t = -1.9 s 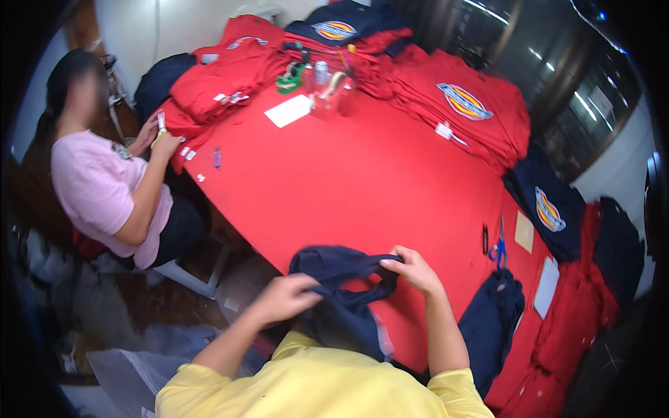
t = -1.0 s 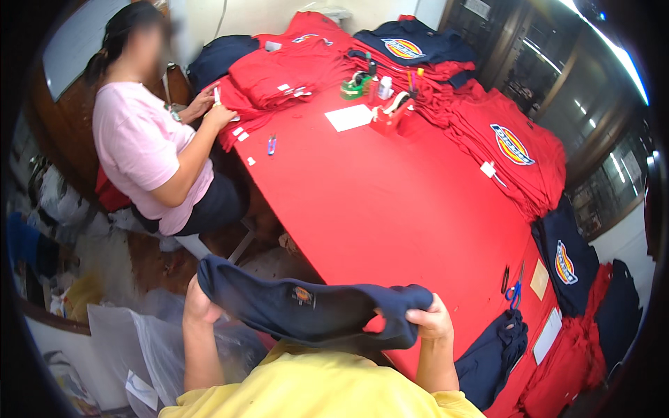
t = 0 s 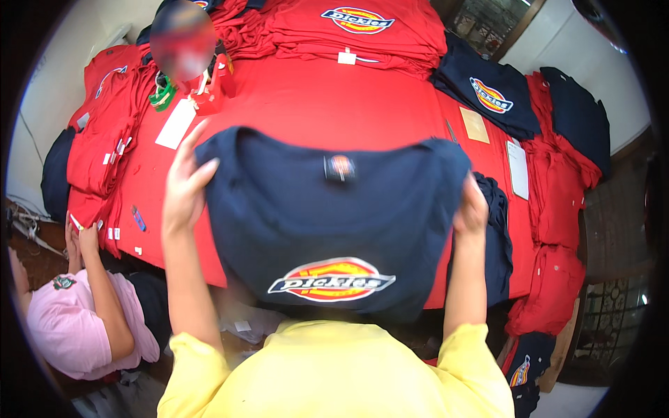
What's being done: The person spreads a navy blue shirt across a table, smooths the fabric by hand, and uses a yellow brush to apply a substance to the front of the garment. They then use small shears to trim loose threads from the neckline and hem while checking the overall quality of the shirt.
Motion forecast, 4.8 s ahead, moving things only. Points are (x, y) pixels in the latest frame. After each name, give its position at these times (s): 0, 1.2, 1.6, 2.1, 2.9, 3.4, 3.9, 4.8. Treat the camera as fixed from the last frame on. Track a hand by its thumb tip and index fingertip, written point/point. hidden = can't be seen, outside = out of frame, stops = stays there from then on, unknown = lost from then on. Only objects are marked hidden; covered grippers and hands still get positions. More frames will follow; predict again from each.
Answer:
navy sleeveless Dickies shirt: (332, 246) (325, 237) stops
small black thread snips: (438, 151) (438, 151) (438, 151) (438, 151) (438, 151) (438, 145) (332, 165) (343, 148)
left hand: (215, 161)/(203, 121) (273, 141)/(265, 138) (272, 145)/(266, 143) (278, 139)/(269, 134) (317, 164)/(315, 157) (315, 165)/(311, 164) (313, 160)/(311, 160) (309, 158)/(307, 160)
right hand: (467, 180)/(449, 153) (382, 144)/(388, 146) (394, 142)/(392, 148) (385, 144)/(395, 145) (338, 151)/(339, 154) (433, 146)/(443, 142) (335, 169)/(339, 161) (349, 154)/(353, 146)

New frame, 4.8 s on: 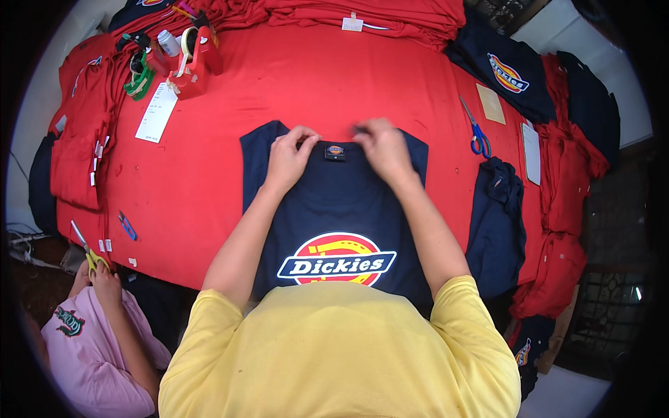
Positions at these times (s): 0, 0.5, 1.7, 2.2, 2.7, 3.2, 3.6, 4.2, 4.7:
small black thread snips: (360, 130) (443, 117) (443, 113) (350, 142) (360, 121) (347, 134) (339, 150) (402, 121) (363, 148)
left hand: (319, 141)/(316, 142) (268, 137)/(270, 124) (302, 143)/(300, 142) (324, 136)/(321, 133) (322, 130)/(319, 133) (322, 133)/(320, 134) (324, 132)/(319, 135) (269, 127)/(265, 127) (266, 126)/(261, 127)
right hand: (364, 134)/(368, 125) (400, 144)/(398, 132) (442, 117)/(450, 115) (370, 153)/(361, 137) (351, 131)/(356, 122) (342, 141)/(344, 133) (339, 158)/(344, 147) (399, 133)/(408, 120) (374, 150)/(364, 128)

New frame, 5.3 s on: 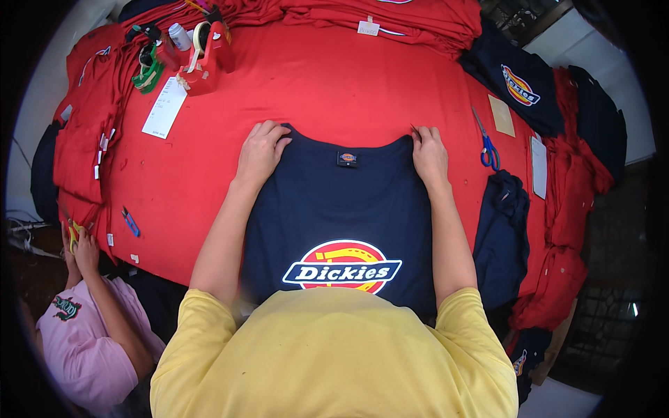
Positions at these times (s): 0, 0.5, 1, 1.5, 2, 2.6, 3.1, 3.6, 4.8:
small black thread snips: (416, 131) (411, 131) (312, 133) (299, 122) (324, 103) (306, 137) (302, 138) (427, 139) (333, 159)
left hand: (287, 139)/(283, 133) (252, 108)/(257, 113) (200, 272)/(192, 273) (276, 141)/(264, 128) (286, 132)/(283, 121) (286, 132)/(282, 132) (284, 130)/(279, 131) (281, 128)/(271, 123) (303, 146)/(308, 132)
right hand: (414, 133)/(416, 129) (414, 134)/(417, 129) (317, 136)/(312, 132) (296, 122)/(298, 121) (305, 107)/(306, 111) (311, 142)/(313, 131) (305, 141)/(307, 133) (420, 139)/(427, 132) (338, 170)/(336, 151)

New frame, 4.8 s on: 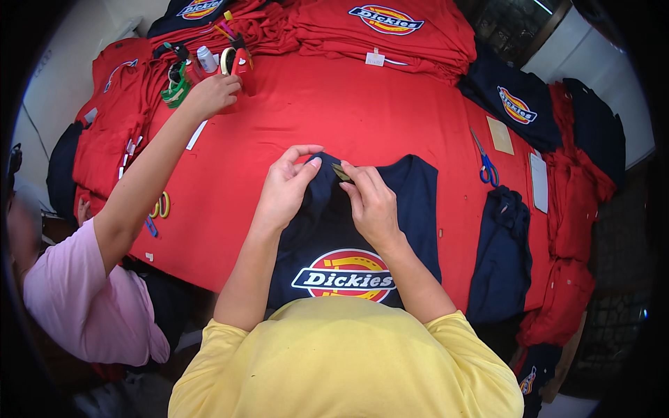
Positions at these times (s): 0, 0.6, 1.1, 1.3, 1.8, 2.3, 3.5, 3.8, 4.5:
navy sleeveless Dickies shirt: (348, 245) (347, 245) (347, 245) (348, 245) (349, 247) (346, 246) (374, 260) (374, 261) (363, 251)
small black thread snips: (342, 172) (336, 176) (336, 174) (374, 158) (427, 162) hidden (342, 283) (369, 267) (436, 175)
left hand: (317, 160)/(321, 149) (317, 161)/(324, 152) (319, 162)/(323, 155) (316, 160)/(319, 153) (296, 140)/(285, 136) (243, 234)/(239, 238) (293, 268)/(295, 271) (293, 257)/(295, 257) (236, 259)/(237, 258)
right hand: (347, 183)/(345, 165) (341, 188)/(342, 166) (344, 187)/(342, 167) (373, 169)/(377, 149) (422, 161)/(431, 161) (383, 148)/(381, 143) (331, 292)/(331, 282) (353, 273)/(348, 267) (423, 178)/(436, 169)

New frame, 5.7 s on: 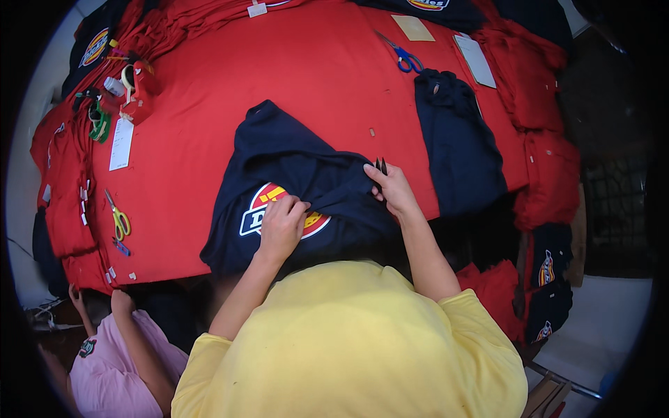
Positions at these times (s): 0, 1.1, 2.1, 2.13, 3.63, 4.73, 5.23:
navy sleeveless Dickies shirt: (308, 199) (278, 169) (267, 130) (267, 131) (259, 111) (305, 178) (264, 26)
small black thread snips: (382, 168) (460, 43) (398, 153) (399, 154) (369, 116) (387, 73) (387, 73)
left hand: (304, 212)/(305, 207) (99, 179)/(100, 170) (189, 227)/(185, 236) (189, 229)/(186, 237) (217, 192)/(199, 173) (240, 141)/(234, 146) unknown
right hand: (366, 166)/(368, 174) (445, 41)/(445, 48) (392, 153)/(402, 152) (392, 155)/(402, 153) (363, 121)/(368, 110) (251, 147)/(257, 141) unknown

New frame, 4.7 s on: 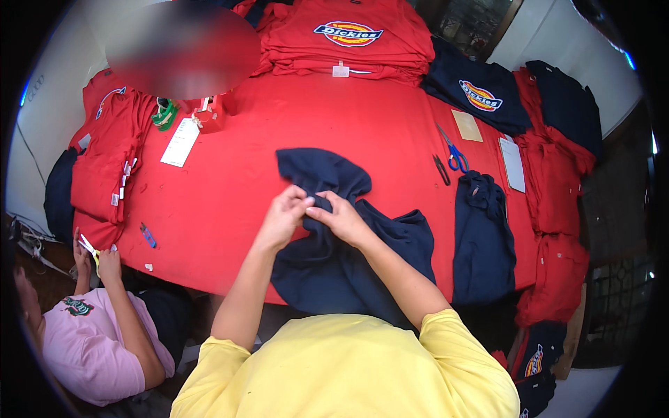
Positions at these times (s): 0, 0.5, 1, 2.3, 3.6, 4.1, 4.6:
navy sleeveless Dickies shirt: (350, 246) (359, 106) (323, 32) (331, 206) (328, 205) (328, 214) (321, 202)
right hand: (313, 205)/(317, 200) (590, 95)/(580, 84) (569, 125)/(558, 105) (353, 265)/(350, 246) (376, 227)/(377, 205) (419, 232)/(425, 220) (411, 228)/(403, 225)

